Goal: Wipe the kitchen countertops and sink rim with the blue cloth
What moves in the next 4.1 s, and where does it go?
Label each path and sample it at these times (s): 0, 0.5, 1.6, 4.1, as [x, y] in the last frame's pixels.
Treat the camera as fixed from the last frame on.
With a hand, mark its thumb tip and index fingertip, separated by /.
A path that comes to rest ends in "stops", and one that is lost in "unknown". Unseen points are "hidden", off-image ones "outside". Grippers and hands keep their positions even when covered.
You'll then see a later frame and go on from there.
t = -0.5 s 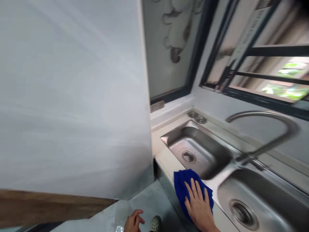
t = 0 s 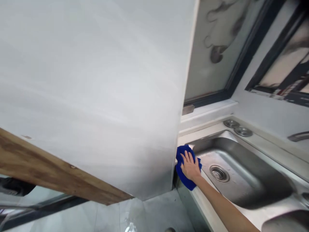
blue cloth: [187, 166] [196, 185] [180, 153] [184, 136]
right hand: [182, 163]/[182, 154] [196, 190]/[190, 177] [176, 152]/[172, 147] [186, 134]/[187, 134]

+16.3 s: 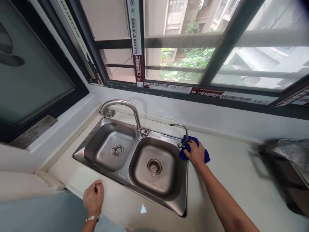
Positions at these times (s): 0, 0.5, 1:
blue cloth: [194, 150] [195, 184] outside
right hand: [186, 149]/[187, 143] [185, 182]/[184, 178] outside

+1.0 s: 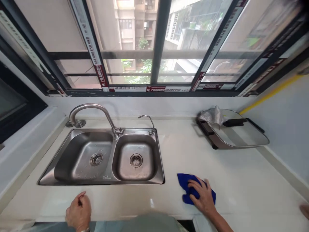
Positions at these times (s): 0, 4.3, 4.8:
blue cloth: [195, 188] [275, 172] [245, 152]
right hand: [192, 195]/[188, 187] [266, 166]/[278, 166] [232, 143]/[238, 142]

